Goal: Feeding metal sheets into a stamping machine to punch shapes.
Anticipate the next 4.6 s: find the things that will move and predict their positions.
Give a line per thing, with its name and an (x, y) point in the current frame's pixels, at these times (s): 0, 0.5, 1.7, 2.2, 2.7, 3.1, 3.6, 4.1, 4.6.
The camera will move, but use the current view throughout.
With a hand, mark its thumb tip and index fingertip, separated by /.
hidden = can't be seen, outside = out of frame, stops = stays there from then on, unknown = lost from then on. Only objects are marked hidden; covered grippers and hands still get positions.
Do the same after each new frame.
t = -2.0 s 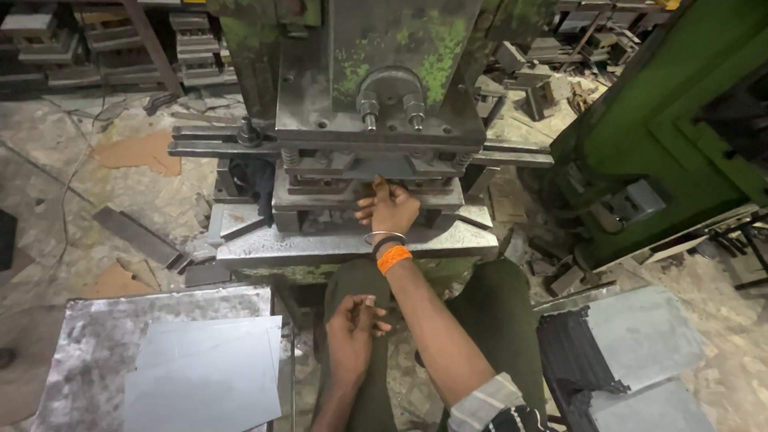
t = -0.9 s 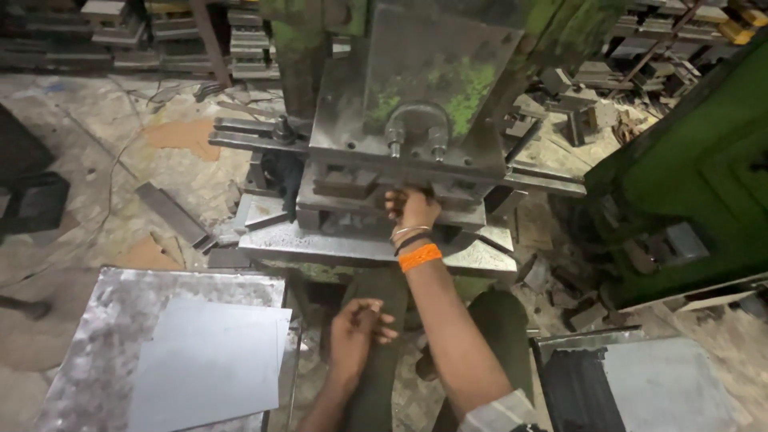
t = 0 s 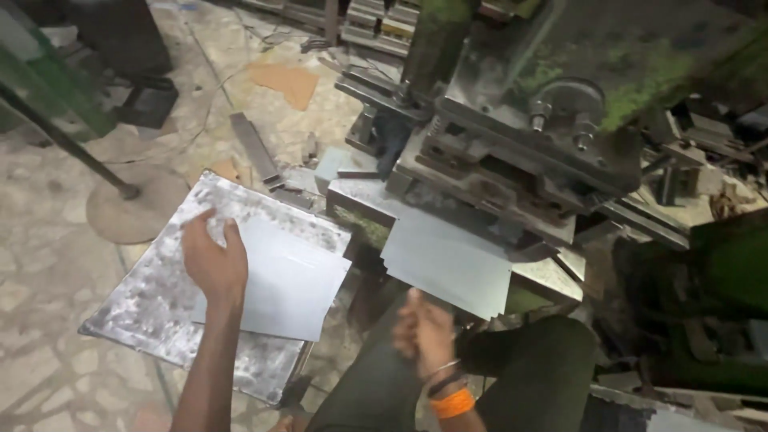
grey metal sheet: (276, 283) (275, 292) (493, 167) (505, 167) (507, 162) (504, 158) (479, 200) (449, 249) (438, 260)
grey metal sheet: hidden (290, 253) (290, 253) (290, 253) (290, 253) (290, 253) (290, 253) (290, 253) (285, 275)
left hand: (230, 226)/(214, 212) (275, 286)/(255, 269) (398, 224)/(409, 224) (389, 229)/(395, 231) (374, 222)/(378, 222) (362, 218)/(365, 217) (351, 211)/(358, 210) (279, 230)/(285, 232) (317, 289)/(285, 262)
right hand: (415, 291)/(405, 314) (309, 334)/(316, 317) (480, 169)/(477, 175) (491, 181)/(480, 189) (492, 177)/(479, 185) (488, 176)/(476, 183) (492, 176)/(489, 175) (445, 283)/(427, 306) (328, 320)/(330, 320)

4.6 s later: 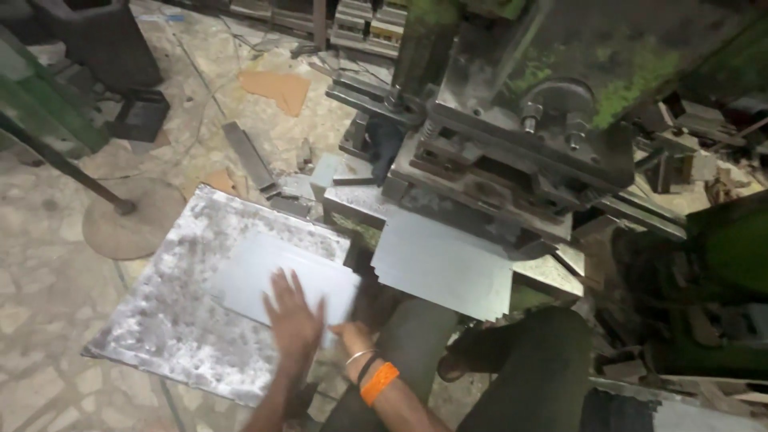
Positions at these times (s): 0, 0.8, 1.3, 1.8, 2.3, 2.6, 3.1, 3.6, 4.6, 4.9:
grey metal sheet: (290, 286) (448, 235) (499, 214) (503, 167) (504, 165) (508, 165) (511, 157) (491, 187) (446, 257) (446, 257)
grey metal sheet: hidden (287, 271) (287, 271) (287, 271) (287, 271) (287, 271) (287, 271) (287, 271) (287, 271) (307, 293)
left hand: (322, 298)/(289, 272) (374, 231)/(376, 221) (401, 212)/(416, 212) (384, 221)/(400, 215) (373, 232)/(385, 224) (365, 229)/(375, 224) (352, 222)/(355, 218) (323, 209)/(327, 209) (245, 217)/(197, 196) (342, 313)/(306, 285)
right hand: (335, 328)/(337, 328) (445, 286)/(447, 283) (497, 248)/(492, 252) (476, 168)/(468, 176) (480, 177)/(473, 185) (482, 176)/(470, 184) (485, 173)/(472, 186) (473, 190)/(474, 189) (377, 315)/(369, 310) (337, 355)/(353, 331)

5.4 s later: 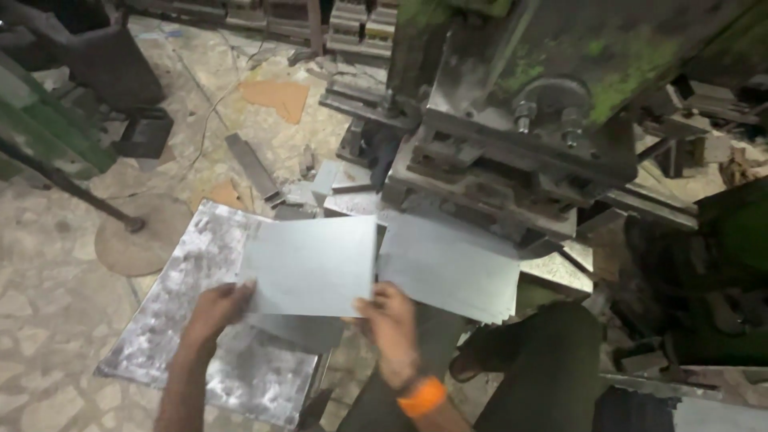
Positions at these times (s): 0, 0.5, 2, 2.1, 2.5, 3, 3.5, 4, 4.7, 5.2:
grey metal sheet: (311, 265) (480, 226) (499, 167) (498, 167) (490, 181) (479, 198) (461, 272) stops
grey metal sheet: (302, 330) (302, 330) (302, 330) (302, 330) (302, 330) (302, 330) (302, 330) (287, 303) (275, 301) (291, 308)
left hand: (247, 287)/(248, 305) (396, 234)/(393, 244) (379, 256)/(385, 256) (378, 252)/(384, 254) (388, 258)/(394, 253) (356, 246)/(357, 244) (229, 226)/(219, 222) (292, 294)/(274, 288) (166, 243)/(129, 213) (320, 300)/(285, 280)
right hand: (359, 306)/(365, 290) (456, 268)/(457, 275) (473, 185)/(463, 194) (474, 186)/(464, 194) (469, 181)/(460, 193) (470, 222)/(460, 230) (367, 319)/(367, 313) (326, 335)/(337, 331) (339, 348)/(353, 321) (328, 353)/(329, 345)

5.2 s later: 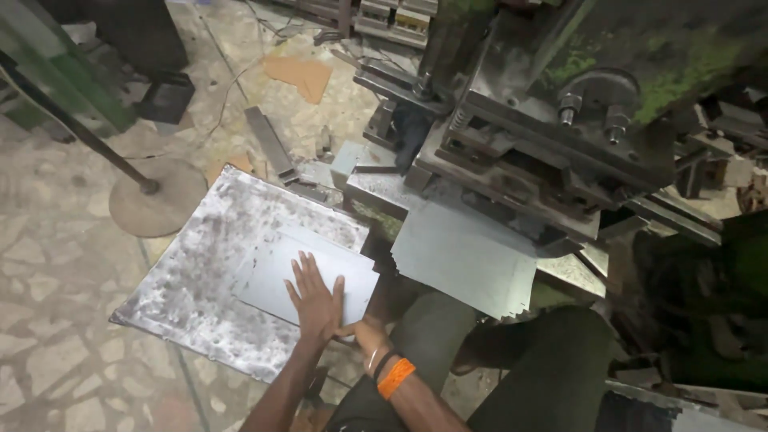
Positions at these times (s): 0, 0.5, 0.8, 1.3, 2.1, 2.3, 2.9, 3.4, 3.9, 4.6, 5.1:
grey metal sheet: (310, 284) (314, 257) (394, 226) (497, 212) (497, 205) (501, 204) (516, 169) (519, 171) (527, 174) (497, 216) (475, 247)
left hand: (341, 280)/(308, 256) (256, 258)/(235, 258) (324, 246)/(334, 238) (441, 202)/(446, 201) (419, 187)/(431, 190) (408, 226)/(420, 223) (422, 252)/(435, 246) (420, 252)/(432, 250) (409, 243)/(420, 239) (407, 246)/(414, 246) (306, 234)/(312, 231)
right hand: (343, 333)/(344, 326) (358, 295)/(366, 272) (457, 295)/(450, 291) (513, 243)/(515, 249) (498, 223)/(489, 215) (506, 221)/(482, 226) (514, 182)/(507, 177) (520, 181)/(506, 188) (523, 182)/(511, 190) (514, 193)/(511, 181) (472, 286)/(454, 302)

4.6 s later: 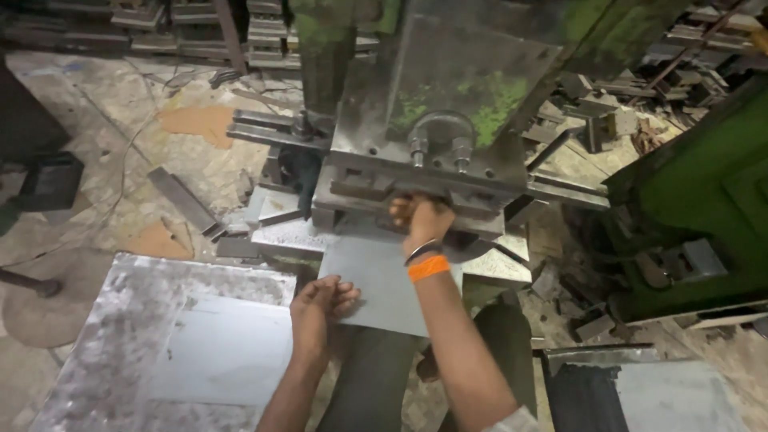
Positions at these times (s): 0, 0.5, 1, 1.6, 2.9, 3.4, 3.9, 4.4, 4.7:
grey metal sheet: (407, 229) (393, 266) (386, 286) stops
grey metal sheet: (230, 354) (230, 354) (247, 356) (245, 338) (429, 187) (429, 182) (431, 184) hidden hidden
left hand: (328, 284)/(337, 280) (217, 303)/(224, 297) (251, 347)/(207, 341) (190, 368)/(200, 363) (347, 251)/(353, 247) (357, 268)/(368, 262) (345, 270)/(354, 263) (335, 265)/(342, 261) (300, 265)/(305, 261)
right hand: (418, 203)/(412, 192) (399, 305)/(388, 326) (302, 382)/(302, 382) (296, 355)/(296, 335) (421, 204)/(416, 201) (424, 193)/(416, 197) (425, 194)/(419, 201) (419, 195)/(409, 204) (429, 190)/(422, 194)

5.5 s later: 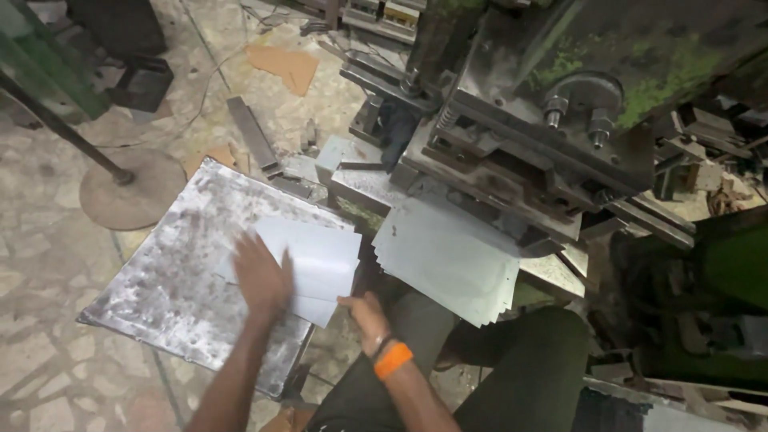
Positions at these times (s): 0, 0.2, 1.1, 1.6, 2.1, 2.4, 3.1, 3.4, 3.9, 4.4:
grey metal sheet: (302, 260) (301, 267) (493, 213) (499, 161) (512, 162) (507, 165) (473, 207) (459, 223) (437, 251) (435, 257)
left hand: (287, 251)/(252, 234) (300, 282)/(267, 263) (442, 187)/(439, 188) (411, 204)/(420, 204) (404, 206)/(411, 204) (404, 206)/(411, 205) (408, 209)/(416, 206) (398, 207)/(404, 203) (333, 192)/(336, 189) (246, 215)/(200, 201)
right hand: (340, 300)/(364, 295) (340, 304)/(353, 301) (492, 245)/(491, 255) (494, 176)/(487, 167) (511, 171)/(496, 177) (505, 175)/(494, 181) (495, 176)/(490, 181) (505, 178)/(499, 179) (442, 285)/(427, 302) (324, 294)/(340, 287)

